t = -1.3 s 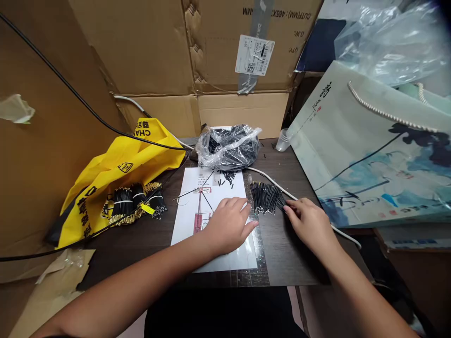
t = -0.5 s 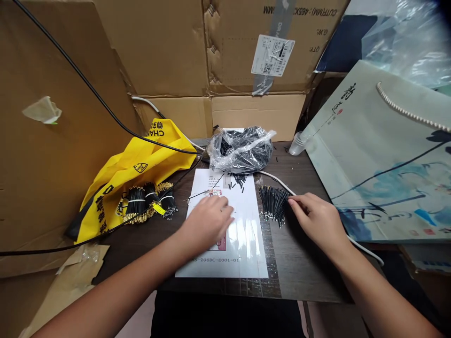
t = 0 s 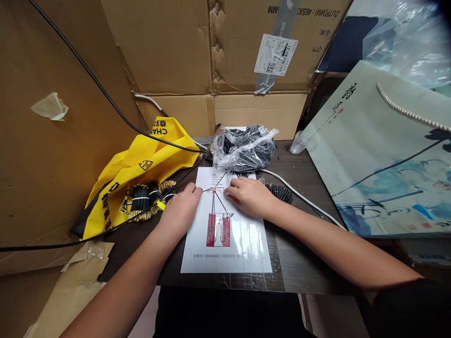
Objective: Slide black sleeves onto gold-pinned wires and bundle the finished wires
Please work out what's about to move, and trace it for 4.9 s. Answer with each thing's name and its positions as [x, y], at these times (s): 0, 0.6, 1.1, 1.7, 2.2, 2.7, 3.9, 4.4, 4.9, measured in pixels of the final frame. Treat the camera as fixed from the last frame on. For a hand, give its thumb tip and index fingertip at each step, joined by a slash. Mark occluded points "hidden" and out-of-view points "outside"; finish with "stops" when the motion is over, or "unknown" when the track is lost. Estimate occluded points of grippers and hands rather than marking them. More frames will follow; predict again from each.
black gold-pinned wire: [206, 190] [205, 187] [207, 189] [208, 182] [216, 194] [219, 192] hidden hidden hidden
left hand: [192, 199]/[200, 196] [199, 190]/[196, 193] [201, 191]/[201, 193] [200, 186]/[205, 185] [210, 190]/[208, 194] [213, 182]/[215, 193] [238, 175]/[230, 186] [225, 175]/[213, 184] [215, 173]/[203, 187]
right hand: [229, 195]/[230, 195] [222, 207]/[222, 208] [226, 201]/[223, 201] [248, 164]/[244, 165] [246, 151]/[243, 153] [248, 180]/[245, 176] [237, 189]/[234, 178] [236, 178]/[235, 177] [228, 186]/[230, 176]

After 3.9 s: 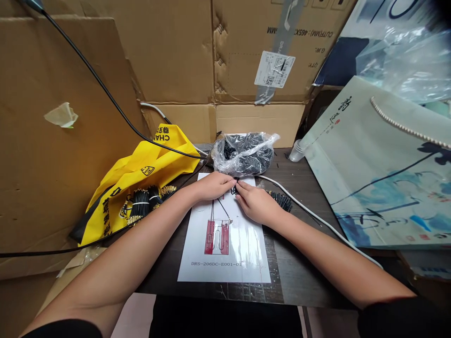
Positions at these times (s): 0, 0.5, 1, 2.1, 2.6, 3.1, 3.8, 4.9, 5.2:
black gold-pinned wire: hidden hidden hidden hidden [233, 197] [239, 208] [244, 212] [246, 211] [287, 206]
small black sleeve: hidden hidden hidden [235, 184] [247, 199] [247, 208] [248, 212] [256, 206] hidden
left hand: [238, 182]/[230, 192] [225, 182]/[213, 191] [215, 180]/[204, 193] [228, 199]/[229, 201] [235, 200]/[238, 199] [238, 211]/[242, 210] [242, 215]/[246, 213] [248, 218]/[251, 207] [239, 207]/[241, 207]
right hand: [237, 196]/[234, 185] [236, 185]/[235, 184] [229, 193]/[230, 183] [237, 188]/[236, 190] [251, 199]/[248, 198] [253, 212]/[248, 210] [253, 218]/[248, 214] [262, 205]/[260, 208] [291, 196]/[296, 202]

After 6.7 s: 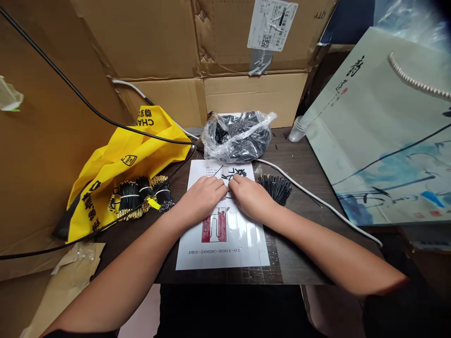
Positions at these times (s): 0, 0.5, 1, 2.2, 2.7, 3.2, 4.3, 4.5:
black gold-pinned wire: [228, 197] [228, 188] [229, 190] [231, 193] [233, 196] [234, 197] [285, 191] [284, 190]
small black sleeve: [230, 182] [236, 187] [240, 190] [236, 194] [237, 197] [239, 197] hidden hidden
left hand: [226, 196]/[222, 196] [223, 192]/[230, 189] [230, 193]/[230, 194] [232, 196]/[233, 196] [234, 198]/[235, 197] stops
right hand: [236, 189]/[234, 192] [242, 197]/[233, 190] [245, 194]/[237, 189] [241, 199]/[236, 195] [239, 199]/[239, 201] [241, 197]/[241, 203] [289, 177]/[297, 183] [284, 178]/[291, 182]

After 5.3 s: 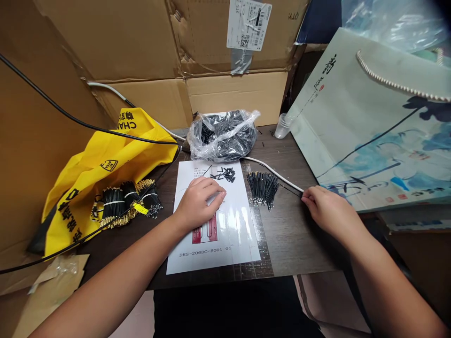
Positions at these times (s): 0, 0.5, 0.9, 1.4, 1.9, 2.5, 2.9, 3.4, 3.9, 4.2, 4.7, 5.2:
black gold-pinned wire: [290, 190] [290, 190] [299, 191] [229, 193] [231, 194] [233, 194] [233, 195] [232, 196] [235, 185] [234, 187] [234, 190] [230, 189]
left hand: [223, 194]/[225, 195] [223, 194]/[224, 195] [223, 195]/[226, 192] [220, 203]/[223, 196] [221, 207]/[225, 199] [220, 208]/[224, 203] [225, 205]/[230, 199] [228, 206]/[229, 201] [220, 195]/[223, 191] [218, 190]/[217, 189] [225, 198]/[229, 191] [221, 195]/[226, 190]
right hand: [305, 198]/[307, 202] [310, 200]/[309, 203] [315, 198]/[311, 198] [262, 189]/[251, 186] [258, 197]/[253, 192] [261, 195]/[255, 191] [256, 197]/[251, 191] [252, 200]/[246, 196] [259, 189]/[255, 189] [257, 190]/[254, 190] [251, 194]/[248, 193] [251, 193]/[245, 192]

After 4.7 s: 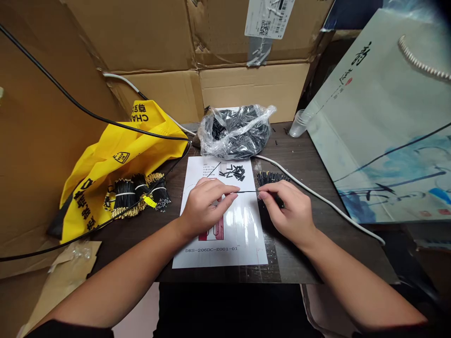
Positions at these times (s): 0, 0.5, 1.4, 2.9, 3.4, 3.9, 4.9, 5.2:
bunch of sleeved black wires: [270, 180] [270, 180] [270, 180] [270, 180] [270, 180] [270, 180] [278, 188] [278, 188]
black gold-pinned wire: [248, 192] [243, 189] [244, 190] [244, 191] [280, 200] hidden hidden hidden
left hand: [235, 198]/[239, 191] [231, 193]/[236, 189] [229, 192]/[233, 190] [227, 191]/[233, 186] [226, 188]/[233, 185] [247, 200]/[253, 196] [261, 180]/[284, 169] [261, 181]/[281, 171]
right hand: [263, 195]/[260, 193] [262, 194]/[256, 193] [259, 195]/[256, 195] [265, 198]/[255, 181] [291, 208]/[287, 190] [285, 201]/[289, 194] [276, 212]/[287, 187] [279, 207]/[287, 185]

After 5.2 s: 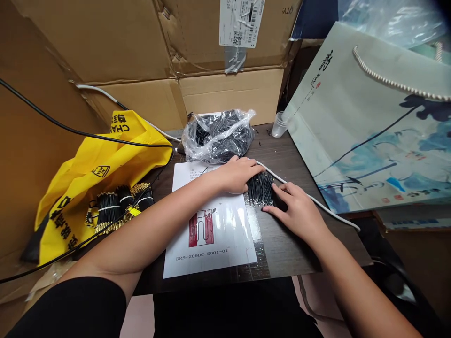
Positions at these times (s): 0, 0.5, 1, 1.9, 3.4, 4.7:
bunch of sleeved black wires: [260, 190] [261, 189] [260, 188] [268, 196] [271, 196] [262, 198]
left hand: [246, 183]/[264, 172] [251, 189]/[269, 174] [253, 196]/[274, 172] [259, 202]/[265, 180] [254, 208]/[255, 180] [246, 204]/[255, 182]
right hand: [264, 207]/[271, 185] [255, 198]/[268, 181] [257, 200]/[266, 183] [279, 208]/[268, 191] [279, 210]/[272, 177] [279, 200]/[262, 185]

